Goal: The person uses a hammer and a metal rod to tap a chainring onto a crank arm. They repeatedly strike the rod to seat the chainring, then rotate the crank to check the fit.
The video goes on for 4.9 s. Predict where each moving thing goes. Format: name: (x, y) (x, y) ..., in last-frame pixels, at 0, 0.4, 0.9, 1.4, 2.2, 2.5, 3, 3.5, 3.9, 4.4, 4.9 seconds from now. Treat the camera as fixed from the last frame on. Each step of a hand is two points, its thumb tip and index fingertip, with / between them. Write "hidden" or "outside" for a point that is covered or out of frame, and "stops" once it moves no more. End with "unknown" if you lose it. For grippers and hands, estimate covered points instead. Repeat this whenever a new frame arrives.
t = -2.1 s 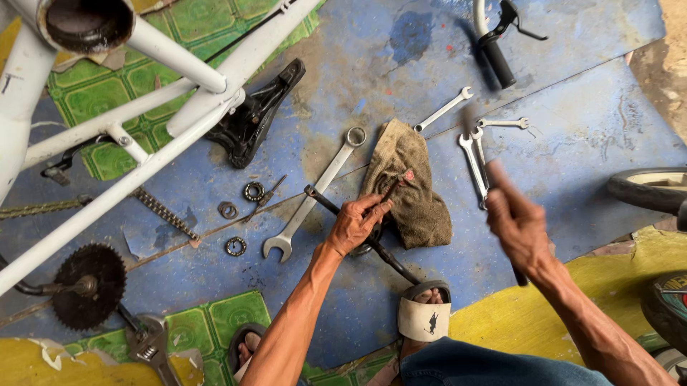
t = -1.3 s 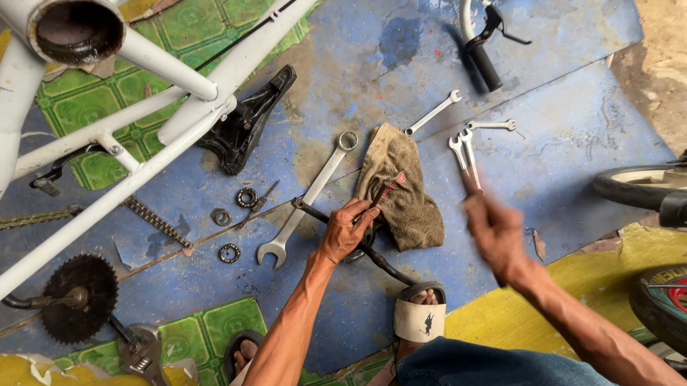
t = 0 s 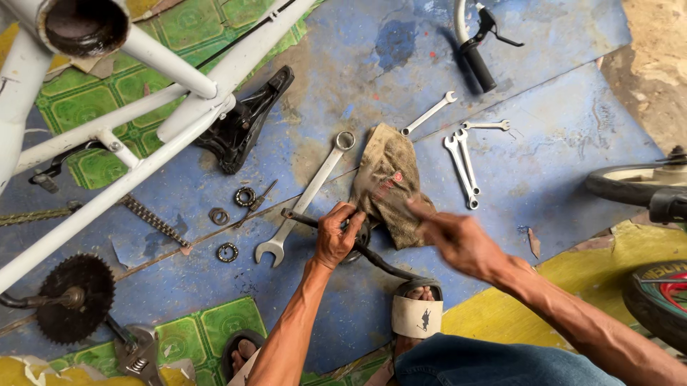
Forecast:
claw hammer: (408, 209) (440, 237) (473, 275) (490, 272) (472, 236) (464, 229) (453, 226) (402, 200) (378, 202) (395, 192) (431, 183)
thin metal rod: (357, 209) (353, 204) (307, 188) (413, 222) (360, 212) (340, 212) (348, 217) (355, 211) (363, 211) (373, 209) (375, 217)
black crank arm with small chainring: (357, 244) (360, 241) (357, 237) (359, 233) (367, 241) (364, 243) (364, 243) (364, 243) (364, 243) (364, 243) (378, 256)
left hand: (361, 214)/(358, 218) (360, 204)/(358, 215) (315, 196)/(324, 203) (412, 230)/(406, 230) (365, 211)/(372, 211) (344, 209)/(352, 214) (352, 216)/(355, 215) (360, 210)/(364, 209) (368, 212)/(371, 206) (381, 207)/(385, 206) (382, 218)/(386, 220)
right hand: (426, 216)/(419, 188) (441, 253)/(448, 238) (472, 278)/(477, 294) (488, 272)/(491, 288) (471, 242)/(468, 237) (464, 238)/(457, 222) (457, 243)/(454, 222) (420, 224)/(407, 184) (394, 223)/(366, 183) (397, 203)/(355, 190) (442, 204)/(426, 164)

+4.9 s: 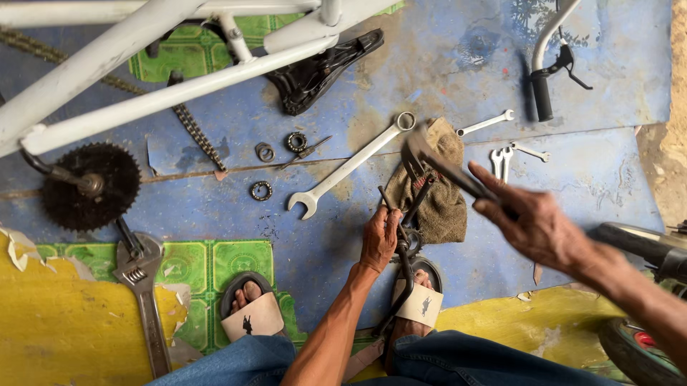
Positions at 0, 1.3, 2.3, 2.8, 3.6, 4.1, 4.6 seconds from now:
claw hammer: (472, 187) (433, 215) (449, 206) (460, 191) (427, 185) (483, 151) (478, 167)
thin metal rod: (390, 208) (375, 200) (396, 210) (407, 217) (378, 201) (403, 164) (391, 173)
black crank arm with small chainring: (406, 238) (409, 232) (415, 236) (421, 247) (402, 249) (433, 211) (432, 196)
left hand: (398, 211)/(398, 214) (382, 205)/(384, 211) (403, 217)/(402, 214) (410, 225)/(407, 222) (378, 208)/(374, 218) (404, 174)/(402, 185) (395, 180)/(392, 191)
right hand: (478, 208)/(471, 168) (431, 232)/(436, 224) (466, 227)/(444, 193) (466, 214)/(459, 180) (418, 197)/(423, 202) (463, 170)/(463, 169) (462, 171)/(459, 177)

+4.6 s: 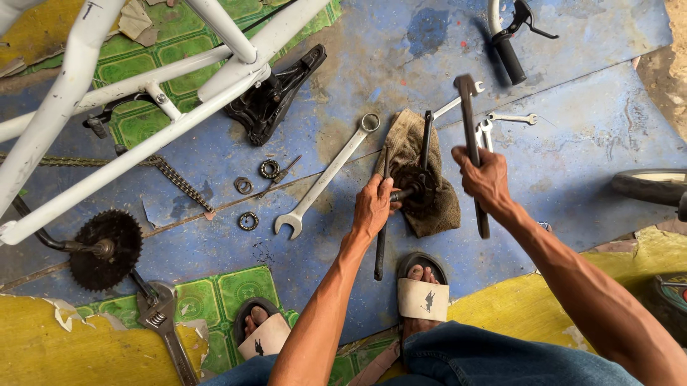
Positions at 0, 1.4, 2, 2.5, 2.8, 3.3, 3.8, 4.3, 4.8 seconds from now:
claw hammer: (471, 145) (436, 202) (438, 198) (438, 198) (439, 199) (439, 200) (495, 137) (538, 108) (565, 108)
thin metal rod: (385, 172) (403, 177) (403, 171) (400, 167) (399, 171) (405, 171) (421, 176) (424, 180) (424, 184)
black crank arm with small chainring: (413, 190) (411, 202) (414, 197) (416, 197) (414, 199) (417, 200) (421, 198) (424, 199) (423, 203)
left hand: (390, 178)/(391, 189) (409, 181)/(408, 183) (415, 173)/(407, 179) (415, 173)/(409, 178) (408, 178)/(408, 175) (414, 178)/(413, 179) (429, 183)/(426, 182) (429, 185)/(429, 185) (429, 190)/(428, 189)
right hand: (454, 153)/(457, 159) (419, 212)/(420, 215) (423, 208)/(424, 212) (423, 207)/(425, 211) (424, 207)/(425, 210) (425, 207)/(427, 211) (507, 175)/(511, 128) (556, 149)/(549, 130) (575, 163)/(583, 113)

